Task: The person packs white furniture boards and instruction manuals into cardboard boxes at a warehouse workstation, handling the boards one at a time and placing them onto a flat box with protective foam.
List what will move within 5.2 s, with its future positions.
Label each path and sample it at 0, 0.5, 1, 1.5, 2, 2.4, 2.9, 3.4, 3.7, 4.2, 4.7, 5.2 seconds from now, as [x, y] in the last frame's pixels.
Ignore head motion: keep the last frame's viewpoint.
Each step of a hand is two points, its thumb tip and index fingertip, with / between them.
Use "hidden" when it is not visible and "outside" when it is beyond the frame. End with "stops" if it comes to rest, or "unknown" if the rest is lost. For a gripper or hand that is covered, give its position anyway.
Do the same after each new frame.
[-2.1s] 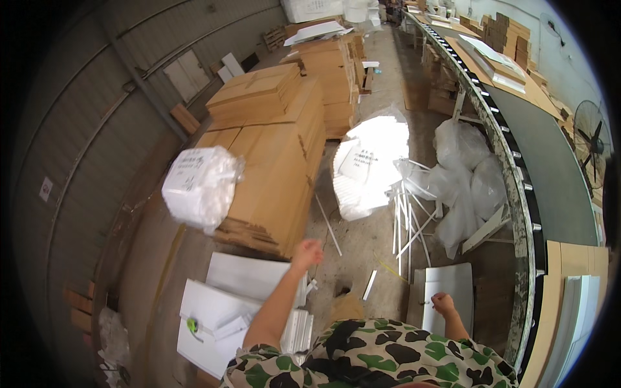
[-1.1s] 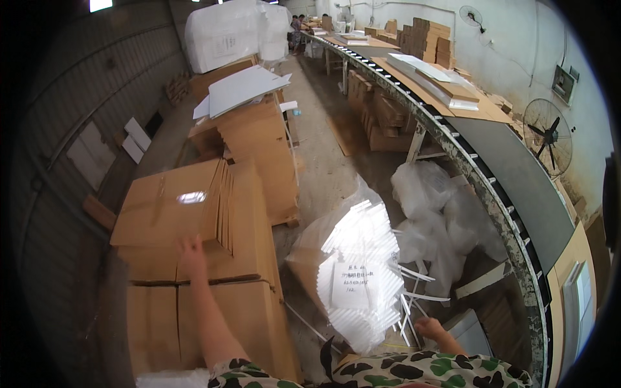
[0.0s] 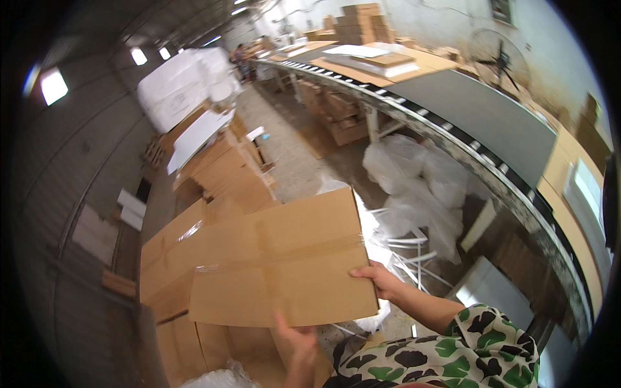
flat taped cardboard box: [277, 260] [536, 308] hidden hidden hidden hidden hidden hidden hidden hidden hidden hidden
left hand: [277, 311]/[290, 300] [402, 270]/[408, 267] [543, 248]/[545, 249] unknown
right hand: [354, 270]/[347, 263] [511, 330]/[509, 319] [525, 374]/[527, 367] unknown

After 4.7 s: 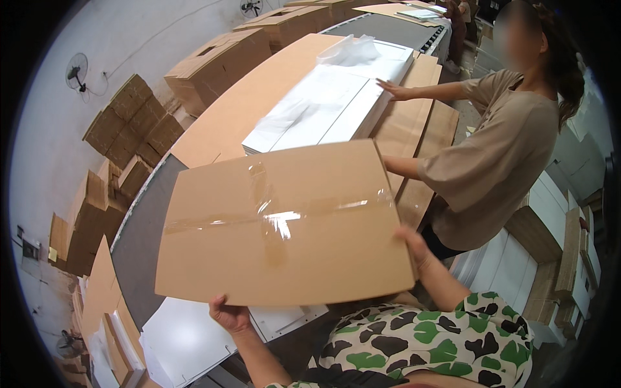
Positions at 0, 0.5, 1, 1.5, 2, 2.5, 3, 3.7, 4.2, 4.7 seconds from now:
flat taped cardboard box: [277, 221] [339, 146] [399, 116] [390, 123] [404, 97] [374, 44] [358, 55] [360, 64] [357, 67] hidden
left hand: [219, 296]/[216, 279] [294, 217]/[294, 215] [206, 296]/[226, 244] [341, 220]/[334, 207] [334, 188]/[313, 179] [307, 201]/[283, 174] [305, 209]/[282, 179] [302, 211]/[282, 180] [299, 207]/[280, 178] [299, 203]/[283, 171]
right hand: [397, 227]/[378, 224] [353, 182]/[344, 180] [407, 155]/[401, 153] [425, 155]/[414, 154] [443, 128]/[431, 123] [401, 51]/[399, 52] [380, 60]/[378, 61] [379, 80]/[384, 84] [373, 85]/[374, 85] [365, 136]/[364, 134]

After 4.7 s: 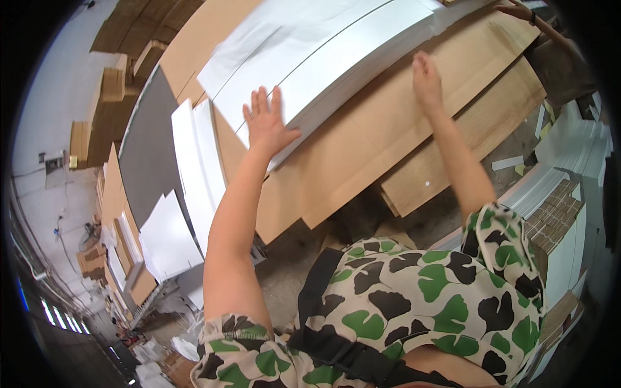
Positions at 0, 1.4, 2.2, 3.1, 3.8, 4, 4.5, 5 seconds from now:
white boards with drilled holes: [206, 165] [242, 186] [242, 191] [237, 197] [241, 190] [224, 187] [252, 72] [309, 36]
long white foam sheet: [190, 170] [217, 191] [218, 193] [217, 200] [212, 197] [193, 197] [225, 56] [287, 11]
small white foam strip: hidden [209, 223] [212, 224] [214, 229] [196, 174] [191, 152] [181, 83] [241, 22]
left hand: [294, 129]/[276, 87] [219, 245]/[211, 247] [220, 241]/[221, 240] [234, 243]/[219, 238] [227, 246]/[223, 243] [219, 248]/[215, 244] [189, 125]/[188, 117] [229, 56]/[229, 50]
right hand: [416, 61]/[416, 56] [254, 235]/[266, 229] [265, 232]/[272, 227] [268, 238]/[270, 229] [236, 204]/[248, 195] [229, 201]/[241, 190] [260, 90]/[263, 100] [310, 57]/[307, 70]

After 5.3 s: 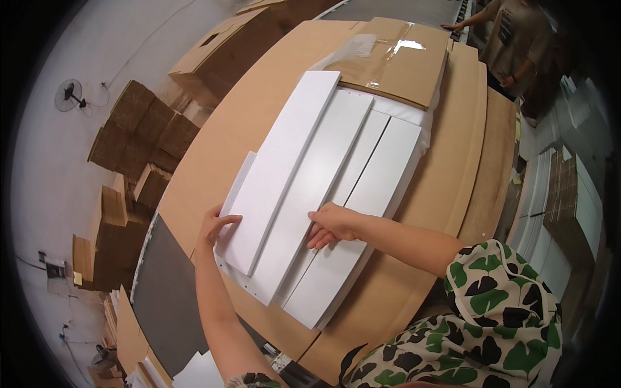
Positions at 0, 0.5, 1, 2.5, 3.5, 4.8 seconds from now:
white boards with drilled holes: [306, 189] [307, 200] [268, 214] stops
long white foam sheet: [278, 167] [276, 175] [280, 157] [302, 220] [320, 262] [328, 255]
small white foam strip: [238, 186] [242, 183] [294, 181] [328, 94] [303, 123] [219, 253]
left hand: [239, 219]/[236, 207] [241, 223]/[236, 214] [269, 216]/[263, 208] [299, 326]/[261, 292] [339, 297]/[308, 271] [212, 295]/[217, 295]
right hand: [310, 214]/[312, 229] [308, 230]/[317, 241] [290, 199]/[276, 188] [343, 105]/[342, 104] [347, 114]/[348, 115] [343, 108]/[337, 105]

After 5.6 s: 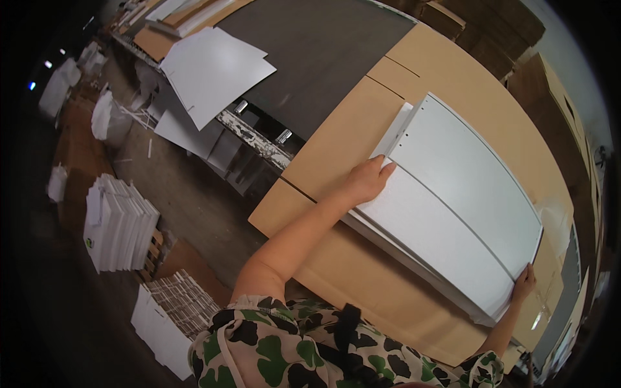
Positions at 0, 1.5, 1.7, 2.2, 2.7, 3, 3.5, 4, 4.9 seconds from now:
long white foam sheet: [437, 238] [328, 109] stops
left hand: [393, 166]/[382, 160] [262, 44]/[261, 54] [248, 38]/[248, 49] [244, 35]/[246, 44] [266, 34]/[267, 46] [256, 30]/[265, 46] [252, 92]/[268, 60] [256, 77]/[269, 54] [375, 35]/[364, 37]
right hand: [525, 270]/[528, 264] [520, 339]/[522, 343] [522, 342]/[517, 353] [519, 341]/[512, 348] [530, 292]/[537, 290] [500, 217]/[517, 206] [340, 156]/[348, 127] [339, 144]/[345, 125] [311, 155]/[326, 125]

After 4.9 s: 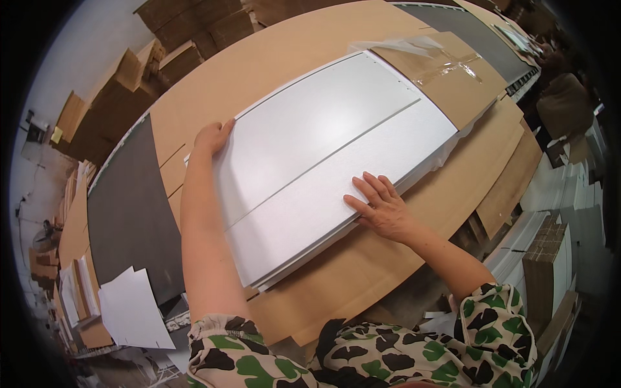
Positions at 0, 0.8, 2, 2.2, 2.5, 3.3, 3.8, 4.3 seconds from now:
thin white notched panels with manual: [131, 310] [131, 310] [127, 323] [147, 331] [156, 334] [135, 348] [151, 308] [226, 271]
left hand: [229, 120]/[221, 133] [230, 179]/[222, 175] [149, 328]/[149, 327] [178, 340]/[179, 336] [185, 349]/[190, 342] [144, 375]/[144, 367] [140, 349]/[140, 336] [179, 325]/[183, 313]
right hand: [360, 219]/[347, 197] [367, 218]/[354, 194] [169, 316]/[180, 312] [179, 308]/[183, 312] [198, 315]/[204, 310] [184, 333]/[189, 319] [229, 265]/[255, 260] [349, 208]/[364, 210]

